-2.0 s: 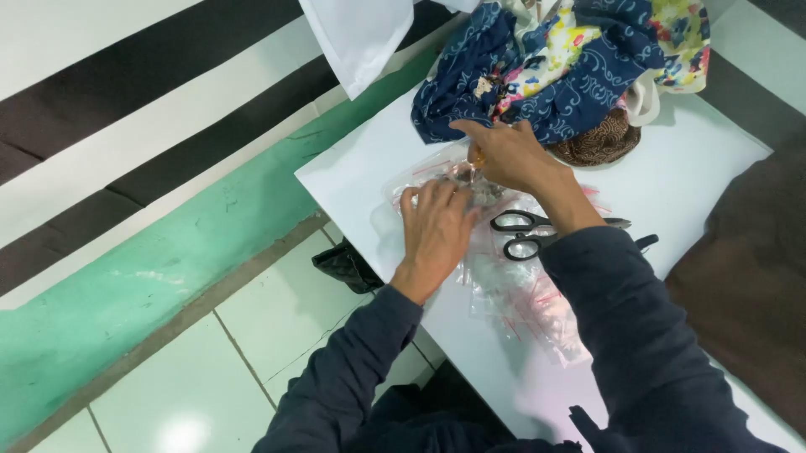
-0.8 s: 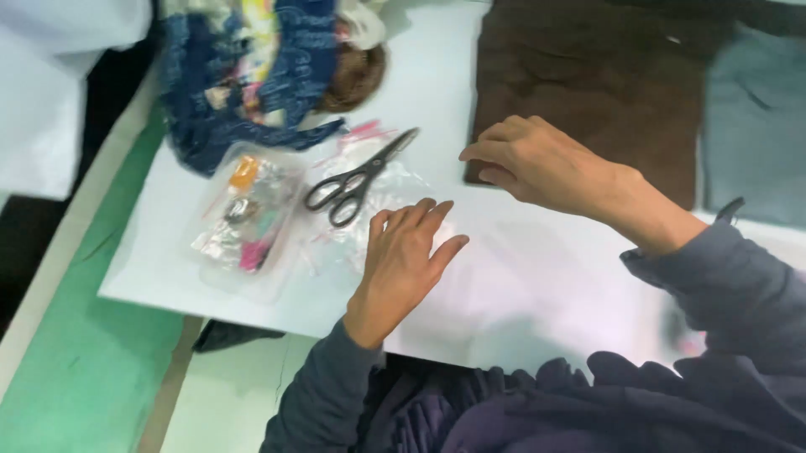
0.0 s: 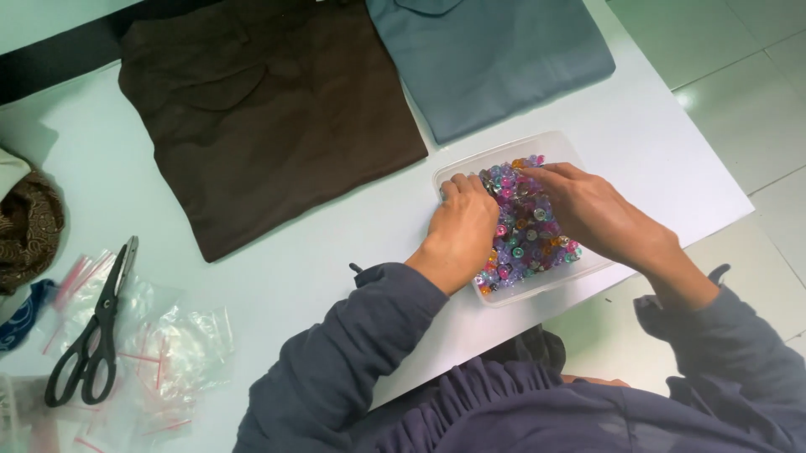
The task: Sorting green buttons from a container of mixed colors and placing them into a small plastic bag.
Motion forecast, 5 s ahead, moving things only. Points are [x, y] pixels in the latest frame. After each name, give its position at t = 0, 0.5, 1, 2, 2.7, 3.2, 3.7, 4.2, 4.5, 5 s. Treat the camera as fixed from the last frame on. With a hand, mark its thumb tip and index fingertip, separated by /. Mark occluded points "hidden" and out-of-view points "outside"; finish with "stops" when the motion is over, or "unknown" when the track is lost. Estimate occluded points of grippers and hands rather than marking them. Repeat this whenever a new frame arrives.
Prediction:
translucent green button: hidden hidden hidden [391, 263] [364, 274] [347, 281] stops
left hand: [469, 219]/[468, 218] [475, 239]/[482, 224] [464, 179]/[466, 180] [375, 277]/[374, 267] [401, 250]/[405, 241] [459, 211]/[458, 212] [453, 210]/[454, 201] [336, 287]/[348, 271] [334, 292]/[340, 274] [396, 231]/[411, 232]
right hand: [565, 201]/[522, 168] [559, 217]/[526, 215] [497, 182]/[492, 180] [395, 270]/[390, 259] [447, 226]/[437, 220] [483, 217]/[487, 214] [464, 206]/[474, 202] [365, 278]/[364, 274] [360, 281]/[357, 272] [450, 204]/[448, 199]

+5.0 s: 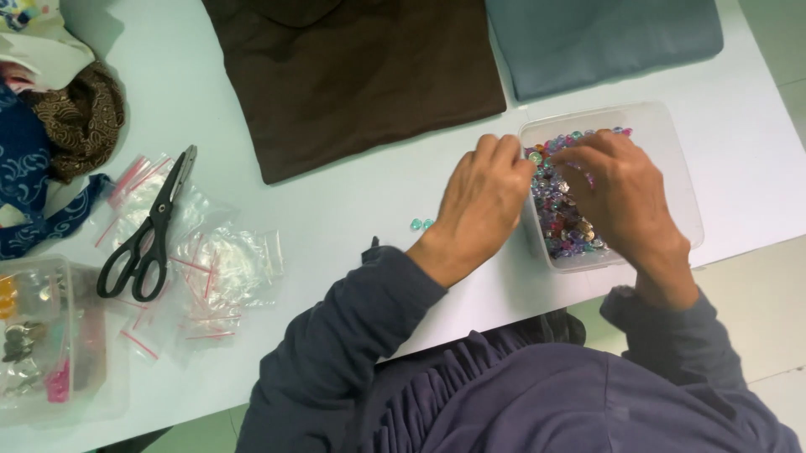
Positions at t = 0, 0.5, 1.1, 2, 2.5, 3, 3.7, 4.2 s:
translucent green button: hidden hidden [519, 185] [411, 229] [429, 223] [429, 223] [429, 223] hidden
left hand: [497, 180]/[514, 184] [550, 171]/[545, 170] [488, 182]/[512, 182] [384, 263]/[388, 227] [420, 231]/[417, 196] [538, 176]/[542, 177] [537, 175]/[541, 178] [438, 216]/[447, 208]
right hand: [559, 165]/[558, 158] [574, 177]/[565, 170] [528, 196]/[528, 185] [430, 227]/[421, 216] [448, 227]/[437, 208] [562, 182]/[554, 176] [559, 184]/[561, 176] [463, 211]/[461, 204]

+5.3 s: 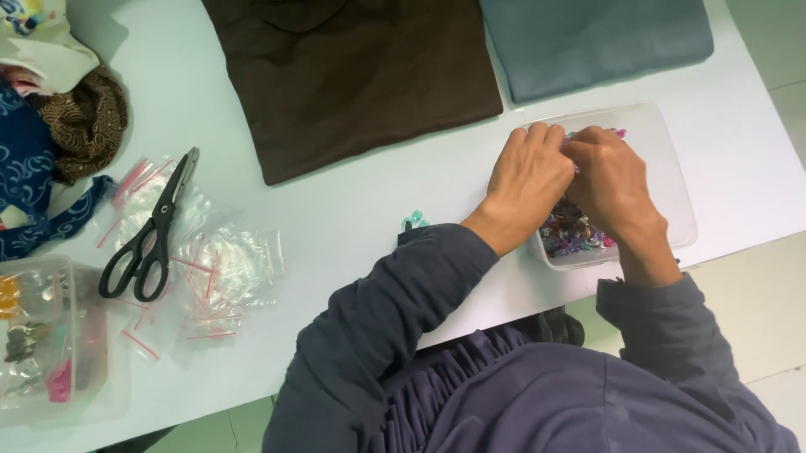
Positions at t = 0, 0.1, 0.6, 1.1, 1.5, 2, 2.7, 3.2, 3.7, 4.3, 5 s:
translucent green button: hidden hidden hidden hidden hidden hidden hidden [449, 214] [428, 218] hidden hidden
left hand: [544, 169]/[552, 177] [540, 171]/[541, 171] [534, 161]/[537, 162] [416, 229]/[424, 216] [404, 240]/[409, 217] [532, 172]/[542, 182] [539, 166]/[537, 168] [440, 222]/[446, 205] [417, 240]/[418, 202] [564, 218]/[580, 221] [591, 218]/[597, 222]
right hand: [572, 174]/[561, 166] [562, 178]/[553, 170] [552, 165]/[560, 163] [439, 223]/[436, 215] [430, 225]/[424, 212] [567, 175]/[555, 163] [559, 163]/[566, 168] [460, 213]/[460, 209] [435, 220]/[435, 216] [622, 217]/[619, 207] [627, 220]/[621, 228]

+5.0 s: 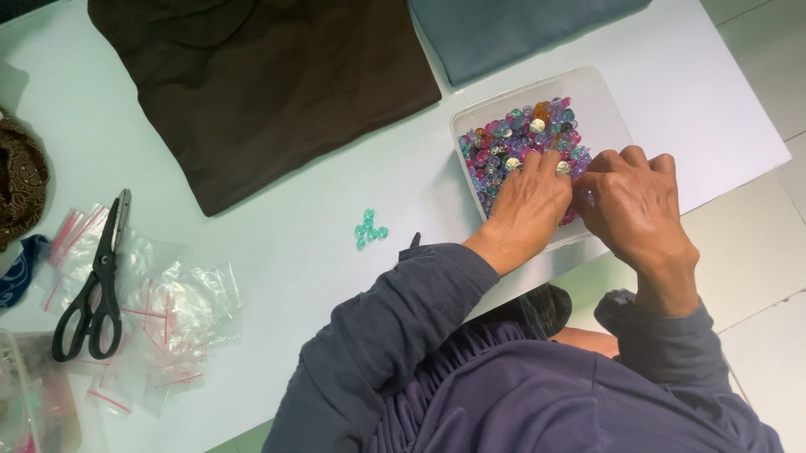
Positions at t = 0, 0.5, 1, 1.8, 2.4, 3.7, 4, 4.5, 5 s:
translucent green button: hidden hidden hidden hidden hidden [437, 216] [385, 237] hidden hidden
left hand: [548, 199]/[553, 203] [542, 202]/[544, 207] [371, 242]/[388, 236] [462, 204]/[476, 177] [503, 163]/[530, 125] [409, 221]/[422, 218] [363, 252]/[373, 244] [450, 217]/[451, 202] [503, 179]/[515, 175]
right hand: [582, 197]/[577, 207] [565, 196]/[564, 188] [406, 235]/[398, 225] [506, 222]/[508, 199] [558, 152]/[569, 119] [444, 225]/[439, 209] [399, 244]/[391, 235] [484, 215]/[476, 204] [552, 165]/[544, 159]

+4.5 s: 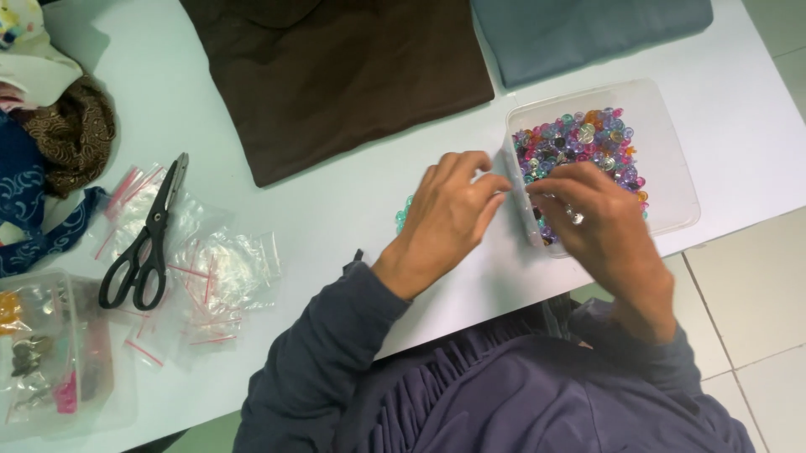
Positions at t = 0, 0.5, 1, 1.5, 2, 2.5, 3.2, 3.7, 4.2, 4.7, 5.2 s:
translucent green button: hidden hidden hidden [572, 169] [511, 200] [425, 222] [431, 223] hidden hidden hidden hidden
translucent green button: hidden hidden hidden hidden hidden hidden hidden hidden hidden [510, 185] [426, 228]
left hand: [502, 198]/[504, 184] [545, 176]/[558, 172] [544, 164]/[554, 173] [548, 175]/[563, 163] [486, 207]/[500, 198] [404, 233]/[416, 222] [534, 168]/[539, 172] [525, 168]/[541, 178] [548, 168]/[547, 169] [483, 195]/[501, 189] [419, 245]/[402, 197]
right hand: [535, 199]/[529, 188] [598, 165]/[590, 159] [576, 189]/[580, 179] [579, 175]/[580, 173] [518, 207]/[518, 194] [440, 225]/[435, 221] [537, 198]/[556, 178] [588, 169]/[577, 155] [575, 177]/[572, 175] [517, 190]/[514, 175] [444, 232]/[439, 223]

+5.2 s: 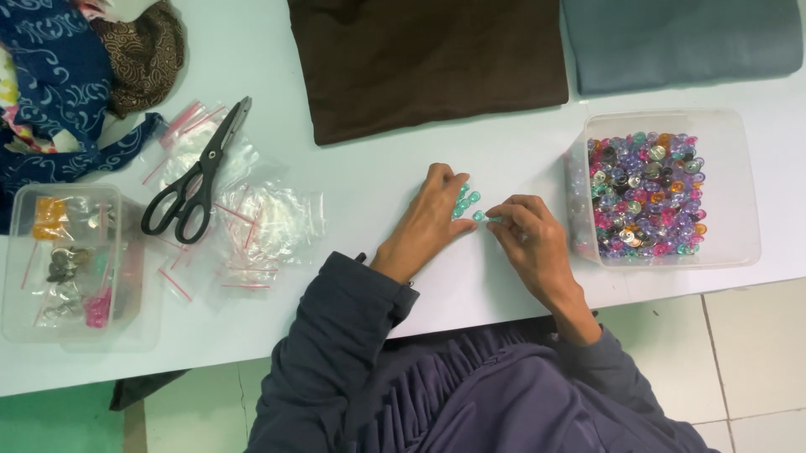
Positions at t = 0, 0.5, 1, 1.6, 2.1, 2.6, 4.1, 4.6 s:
small clear zip bag with red seal: hidden hidden hidden [285, 245] [293, 258] [401, 242] [424, 253] [415, 227]
left hand: [470, 231]/[463, 180] [473, 218]/[474, 190] [356, 243]/[348, 220] [272, 284]/[272, 272] [296, 287]/[306, 298] [402, 240]/[395, 244] [455, 276]/[445, 230] [440, 249]/[425, 202]
right hand: [496, 223]/[493, 213] [480, 207]/[482, 194] [401, 229]/[394, 219] [293, 256]/[293, 224] [322, 264]/[311, 248] [442, 251]/[436, 239] [433, 268]/[429, 257] [505, 204]/[500, 193]

